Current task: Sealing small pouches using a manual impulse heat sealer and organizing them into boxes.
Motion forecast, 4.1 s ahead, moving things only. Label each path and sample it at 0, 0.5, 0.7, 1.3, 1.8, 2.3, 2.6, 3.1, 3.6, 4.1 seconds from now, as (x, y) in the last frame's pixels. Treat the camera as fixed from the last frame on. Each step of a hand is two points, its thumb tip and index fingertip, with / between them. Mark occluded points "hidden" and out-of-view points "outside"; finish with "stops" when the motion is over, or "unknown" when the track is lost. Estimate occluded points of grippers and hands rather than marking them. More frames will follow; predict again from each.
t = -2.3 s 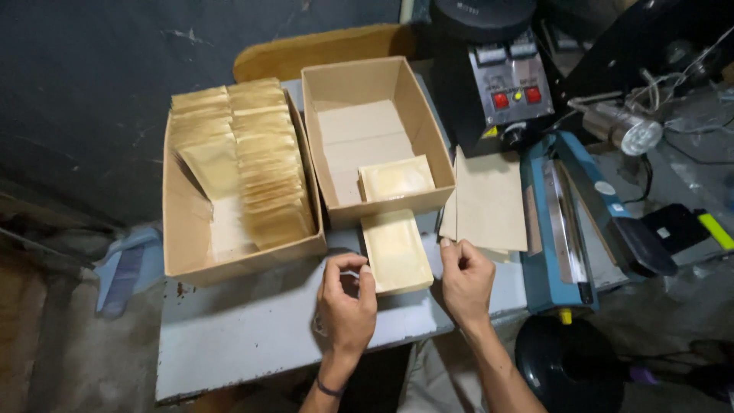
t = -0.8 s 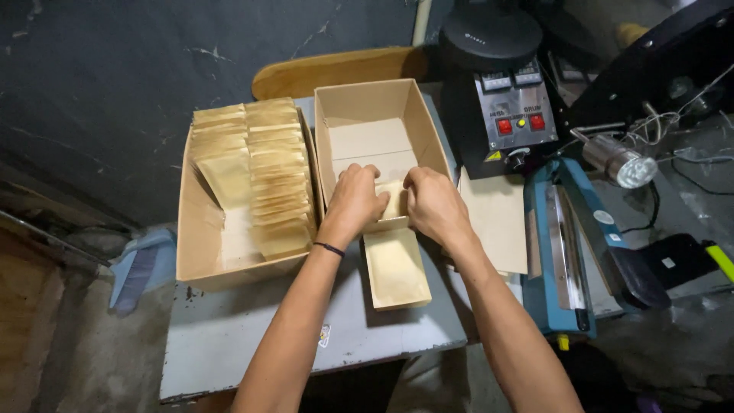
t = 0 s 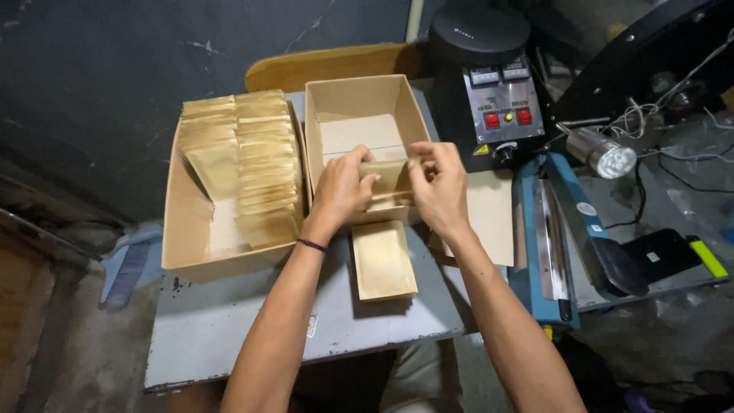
tan paper pouch: (388, 180) (423, 189) (433, 195) (454, 222) (474, 214) (513, 234) (519, 238) stops
left hand: (375, 178)/(374, 166) (403, 197)/(403, 206) (371, 197)/(376, 176) (448, 220)/(444, 223) (467, 211)/(464, 208) (508, 229)/(502, 224) (515, 233)/(511, 229) (515, 233)/(511, 232) (513, 236)/(509, 233) (509, 237)/(508, 228)
right hand: (414, 163)/(412, 148) (437, 188)/(424, 202) (452, 198)/(442, 206) (497, 236)/(483, 250) (487, 262)/(484, 247) (543, 277)/(562, 261) (587, 302)/(558, 312) (589, 302)/(569, 319) (671, 245)/(642, 226) (623, 267)/(610, 244)

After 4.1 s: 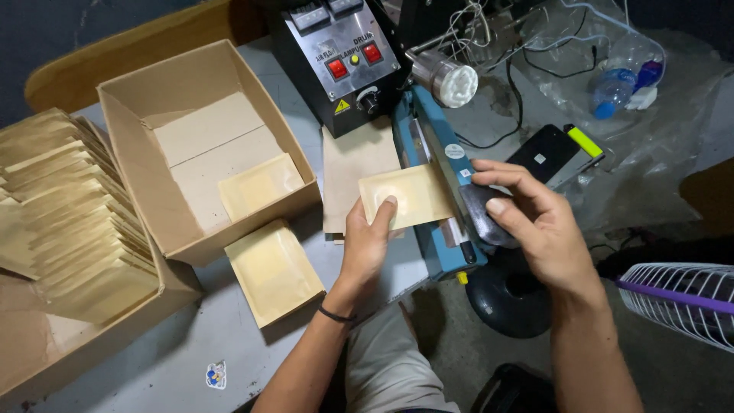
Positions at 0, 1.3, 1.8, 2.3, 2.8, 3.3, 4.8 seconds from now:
blue heat sealer lever with black handle: (463, 172) (457, 187) (456, 188) (461, 175) (465, 171) (459, 187) (469, 162)
right hand: (492, 204)/(475, 182) (479, 224)/(470, 196) (477, 226)/(467, 197) (492, 205)/(476, 182) (503, 214)/(487, 199) (483, 241)/(476, 223) (509, 239)/(502, 187)

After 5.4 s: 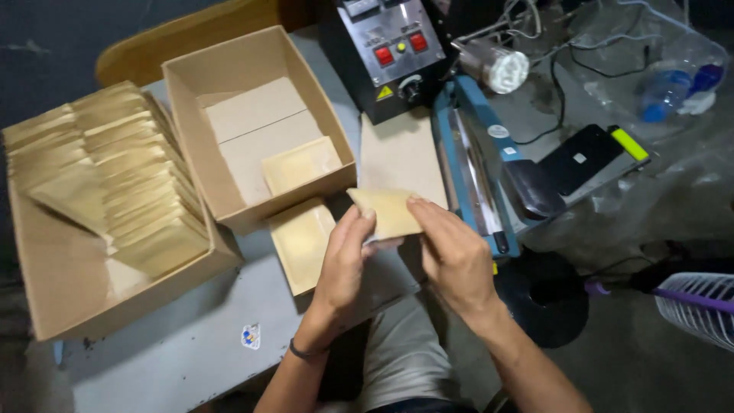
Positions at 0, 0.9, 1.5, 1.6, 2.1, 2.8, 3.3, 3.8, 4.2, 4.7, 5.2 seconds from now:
tan paper pouch: (387, 213) (320, 245) (307, 244) stops
left hand: (377, 206)/(393, 196) (321, 279)/(309, 264) (299, 273)/(276, 258) (295, 272)/(269, 258) (290, 268)/(265, 271) (242, 269)/(262, 232) (257, 269)/(265, 231) (289, 270)/(270, 227) (296, 270)/(271, 223) (247, 198)/(252, 171) (279, 176)/(270, 153)
right hand: (425, 226)/(407, 203) (328, 268)/(333, 230) (313, 269)/(331, 224) (315, 266)/(332, 224) (318, 261)/(329, 229) (320, 239)/(324, 208) (324, 238)/(323, 209) (314, 253)/(293, 215) (315, 252)/(296, 214) (301, 161)/(286, 154) (300, 164)/(287, 151)

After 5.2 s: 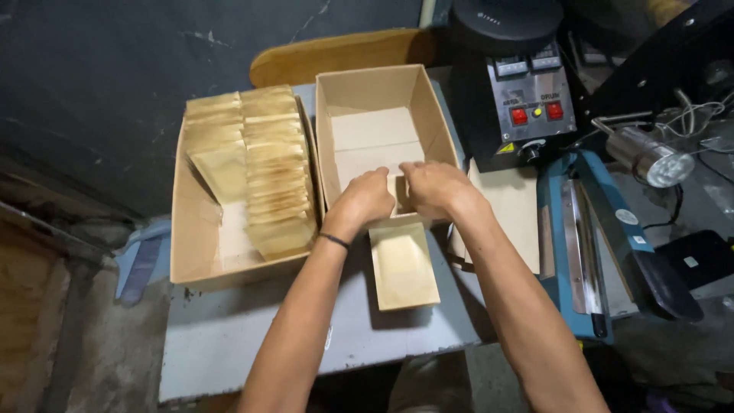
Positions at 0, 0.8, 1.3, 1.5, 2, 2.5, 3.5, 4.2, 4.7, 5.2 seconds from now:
tan paper pouch: (398, 193) (398, 195) (398, 192) (401, 185) (456, 207) (513, 234) (556, 250) stops
blue heat sealer lever with black handle: (635, 237) (635, 237) (635, 237) (635, 237) (635, 237) (635, 237) (635, 237) (635, 237) (628, 258) (624, 262)
left hand: (389, 197)/(383, 174) (378, 200)/(379, 182) (394, 195)/(387, 184) (392, 179)/(389, 163) (469, 210)/(451, 209) (518, 233)/(508, 236) (565, 253)/(545, 246) (555, 254)/(550, 246) (567, 253)/(545, 244) (561, 253)/(542, 245)
right hand: (418, 194)/(405, 178) (411, 189)/(407, 184) (417, 178)/(407, 165) (429, 164)/(424, 140) (497, 202)/(489, 209) (552, 262)/(550, 263) (596, 322)/(630, 307) outside/(722, 263) (643, 321)/(655, 286) (635, 325)/(643, 291)

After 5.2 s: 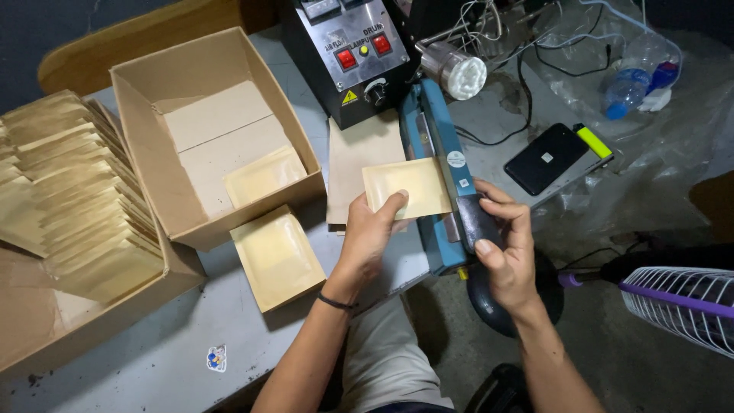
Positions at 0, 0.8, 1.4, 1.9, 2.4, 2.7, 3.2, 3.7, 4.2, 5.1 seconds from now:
tan paper pouch: (406, 189) (407, 191) (410, 190) (409, 189) (407, 190) (407, 191) (407, 190) (399, 191) (349, 216) (304, 236)
blue heat sealer lever with black handle: (462, 181) (463, 183) (467, 174) (470, 167) (463, 182) (462, 183) (464, 183) (471, 156) stops
left hand: (407, 191)/(399, 187) (378, 176)/(396, 184) (398, 186)/(400, 188) (396, 186)/(398, 188) (383, 178)/(395, 185) (368, 174)/(387, 182) (376, 176)/(389, 185) (390, 194)/(386, 190) (351, 223)/(351, 215) (303, 289)/(297, 273)
right hand: (474, 241)/(480, 204) (476, 246)/(484, 208) (488, 238)/(489, 198) (508, 211)/(493, 184) (489, 236)/(481, 204) (487, 239)/(481, 206) (490, 239)/(483, 208) (540, 225)/(511, 174) (364, 239)/(361, 212) (319, 277)/(323, 258)

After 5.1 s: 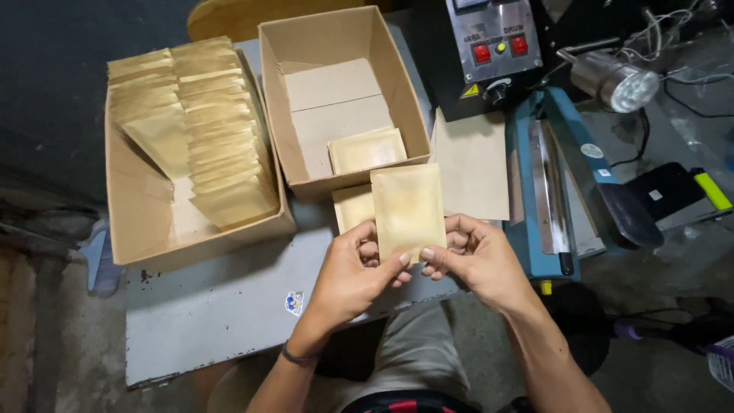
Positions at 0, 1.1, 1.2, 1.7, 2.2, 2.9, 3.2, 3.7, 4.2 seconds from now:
tan paper pouch: (408, 212) (372, 223) stops
left hand: (410, 259)/(402, 244) (351, 260)/(331, 243) (348, 258)/(330, 246) (312, 232)/(317, 213) (337, 231)/(322, 206) (343, 227)/(340, 194) (340, 229)/(328, 191) (330, 146)/(332, 133) (341, 150)/(330, 126)
right hand: (422, 253)/(425, 237) (389, 250)/(406, 222) (389, 250)/(408, 224) (395, 227)/(400, 189) (388, 223)/(391, 187) (389, 225)/(380, 191) (399, 205)/(388, 197) (372, 137)/(364, 132) (373, 158)/(363, 138)

